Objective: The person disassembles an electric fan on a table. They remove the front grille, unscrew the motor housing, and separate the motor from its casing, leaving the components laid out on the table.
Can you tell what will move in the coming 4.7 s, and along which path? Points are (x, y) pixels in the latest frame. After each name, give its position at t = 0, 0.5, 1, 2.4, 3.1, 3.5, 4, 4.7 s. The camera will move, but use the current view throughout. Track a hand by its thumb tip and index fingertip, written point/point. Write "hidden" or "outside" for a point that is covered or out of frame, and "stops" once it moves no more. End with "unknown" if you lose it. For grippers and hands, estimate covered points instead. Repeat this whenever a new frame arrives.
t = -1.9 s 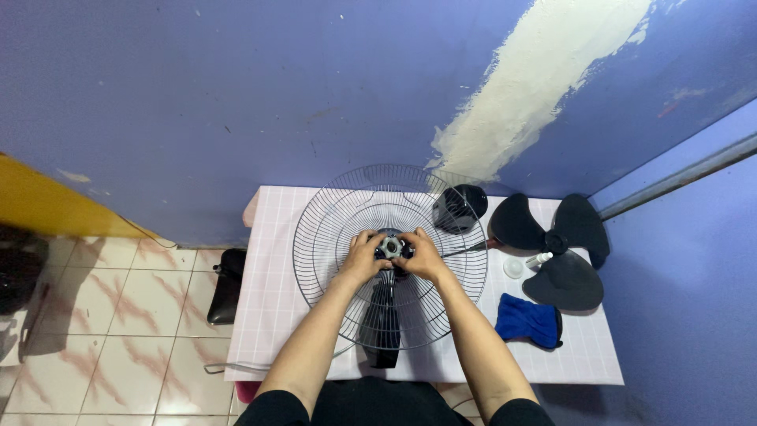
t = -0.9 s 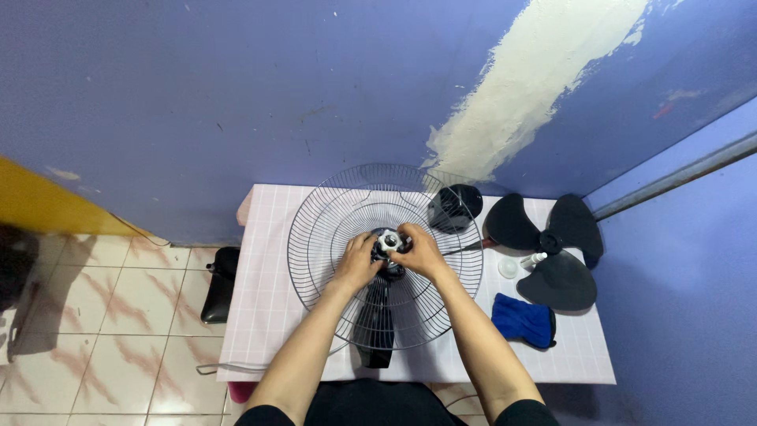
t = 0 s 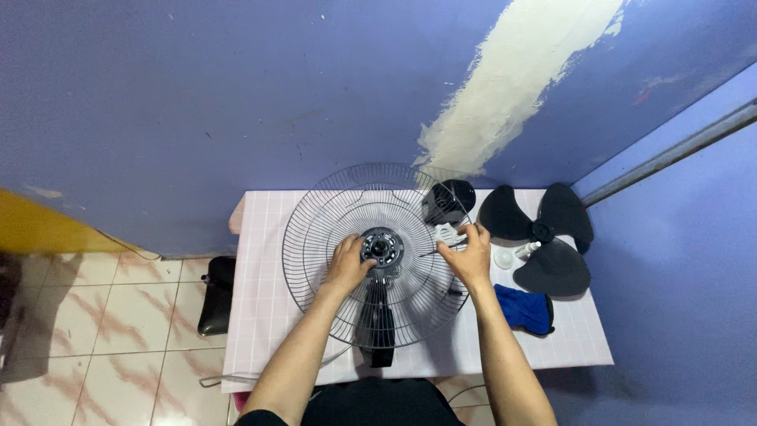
white plastic lock nut: (447, 235) (449, 236) (490, 228) (497, 251) stops
left hand: (374, 263)/(361, 237) (374, 262)/(360, 234) (417, 247)/(402, 221) (485, 281)/(478, 252) (500, 282)/(488, 253) (515, 304)/(509, 279) (362, 266)/(345, 248) (308, 275)/(304, 267)
right hand: (440, 242)/(459, 232) (445, 244)/(463, 236) (478, 237)/(496, 227) (485, 261)/(495, 244) (495, 258)/(506, 239) (522, 267)/(533, 244) (471, 259)/(483, 238) (484, 258)/(484, 249)

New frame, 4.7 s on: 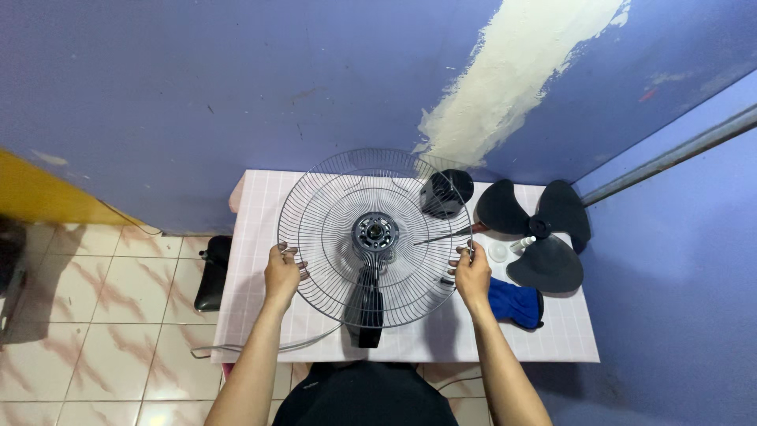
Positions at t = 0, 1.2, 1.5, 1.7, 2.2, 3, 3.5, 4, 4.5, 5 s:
round wire fan grille: (375, 233) (378, 233) (380, 233) (386, 235) (406, 240) (419, 240) (421, 238) (401, 238) (308, 243) (279, 236)
left hand: (287, 250)/(286, 243) (291, 252)/(289, 243) (293, 253)/(291, 245) (301, 257)/(299, 248) (323, 262)/(318, 252) (339, 264)/(334, 253) (339, 264)/(333, 252) (316, 269)/(313, 258) (208, 272)/(210, 265) (187, 256)/(189, 256)
right hand: (464, 250)/(466, 241) (470, 252)/(471, 241) (472, 253)/(474, 243) (479, 254)/(480, 245) (497, 259)/(497, 251) (513, 260)/(513, 251) (518, 261)/(519, 251) (497, 256)/(496, 246) (395, 261)/(399, 251) (356, 256)/(364, 248)

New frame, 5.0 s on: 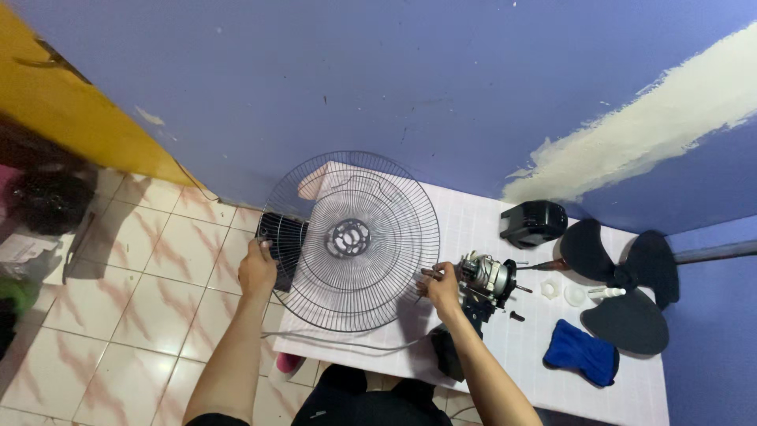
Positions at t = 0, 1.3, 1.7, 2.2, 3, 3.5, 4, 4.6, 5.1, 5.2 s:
fan motor with black stand: (477, 302) (477, 302) (497, 312) (485, 306) (485, 305) (503, 315) (525, 312) (540, 315) (532, 312) (531, 312)
left hand: (265, 244)/(264, 243) (386, 267)/(361, 238) (485, 317)/(470, 300) (492, 330)/(468, 304) (476, 330)/(463, 301) (483, 332)/(466, 303) (499, 334)/(489, 304) (518, 331)/(512, 306) (508, 331)/(500, 301) (513, 329)/(501, 300)
right hand: (425, 276)/(434, 270) (503, 293)/(514, 286) (532, 307)/(535, 300) (513, 297)/(514, 285) (511, 292)/(506, 289) (526, 290)/(525, 285) (526, 309)/(521, 303) (526, 358)/(499, 319) (498, 358)/(487, 326) (497, 360)/(489, 320)

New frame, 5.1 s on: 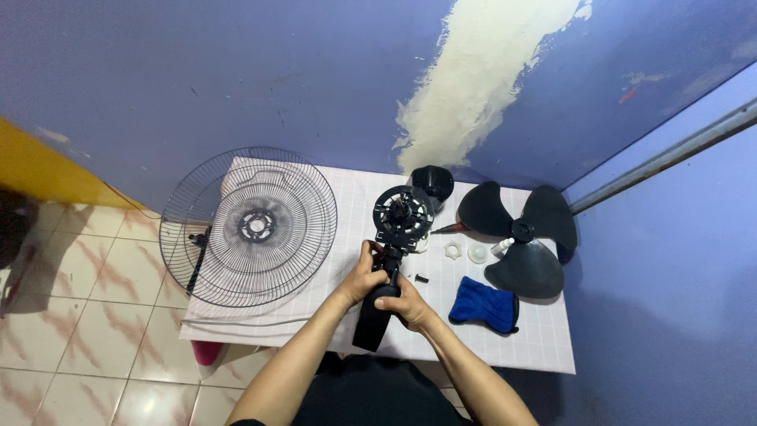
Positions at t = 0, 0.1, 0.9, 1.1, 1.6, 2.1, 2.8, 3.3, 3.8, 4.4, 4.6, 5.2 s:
fan motor with black stand: (393, 251) (393, 251) (373, 258) (373, 254) (371, 249) (364, 244) (361, 245) (359, 249) stops
red-handled screwdriver: (447, 230) (447, 230) (447, 230) (447, 230) (438, 232) (431, 225) (441, 230) (452, 256) (458, 236) (452, 230) (451, 229) (454, 222)
left hand: (384, 275)/(380, 251) (387, 272)/(384, 251) (388, 272)/(385, 270) (383, 268)/(377, 261) (379, 262)/(357, 247) (374, 257)/(351, 243) (372, 262)/(344, 244) (373, 262)/(340, 248) (377, 259)/(341, 253) stops
right hand: (377, 302)/(377, 278) (377, 305)/(378, 272) (378, 310)/(374, 282) (383, 299)/(386, 266) (448, 236)/(447, 228) (443, 230)/(439, 221) (444, 247)/(443, 239) (468, 273)/(471, 259) (483, 245)/(486, 238) (473, 235)/(476, 229) (472, 235)/(476, 229) (487, 224)/(496, 216)

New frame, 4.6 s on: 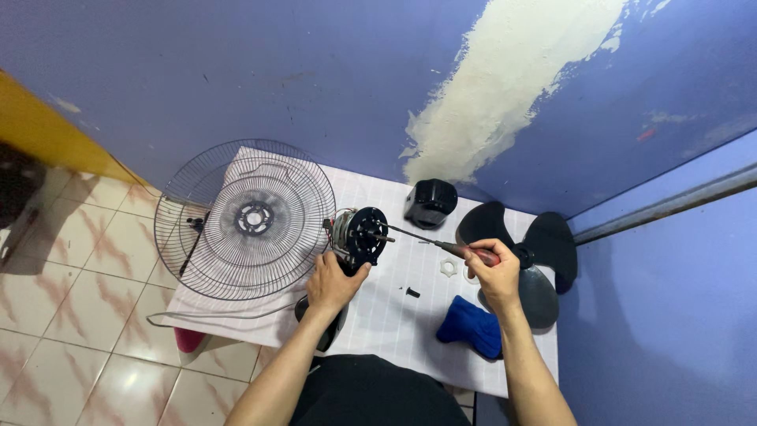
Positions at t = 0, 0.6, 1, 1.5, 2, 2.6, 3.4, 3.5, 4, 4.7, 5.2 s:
red-handled screwdriver: (445, 245) (448, 238) (449, 236) (451, 235) (456, 225) stops
left hand: (368, 268)/(334, 259) (368, 269)/(335, 259) (368, 269)/(338, 257) (370, 269)/(340, 261) (374, 272)/(346, 264) stops
right hand: (465, 253)/(469, 247) (481, 243)/(490, 237) (479, 247)/(486, 234) (484, 242)/(491, 227) (493, 233)/(512, 217) (498, 227)/(513, 222) (495, 226)/(514, 219) (497, 229)/(515, 219) (494, 224)/(509, 220) (493, 227)/(511, 219) (493, 233)/(510, 219)

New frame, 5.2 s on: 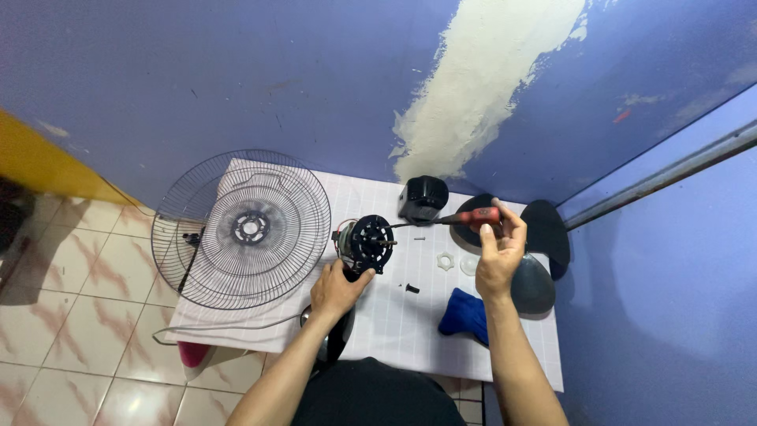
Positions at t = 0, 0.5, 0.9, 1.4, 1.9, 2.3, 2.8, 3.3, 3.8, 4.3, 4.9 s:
red-handled screwdriver: (448, 220) (448, 223) (447, 220) (447, 222) (452, 238) (450, 237) (448, 236) (448, 236) (447, 235) (442, 234) (439, 235)
right hand: (484, 225)/(500, 209) (487, 221)/(502, 212) (488, 221)/(501, 214) (480, 222)/(500, 210) (491, 233)/(511, 228) (484, 233)/(504, 228) (482, 231)/(503, 227) (479, 232)/(500, 226) (479, 234)/(500, 227) (478, 228)/(494, 227) (473, 230)/(488, 229)

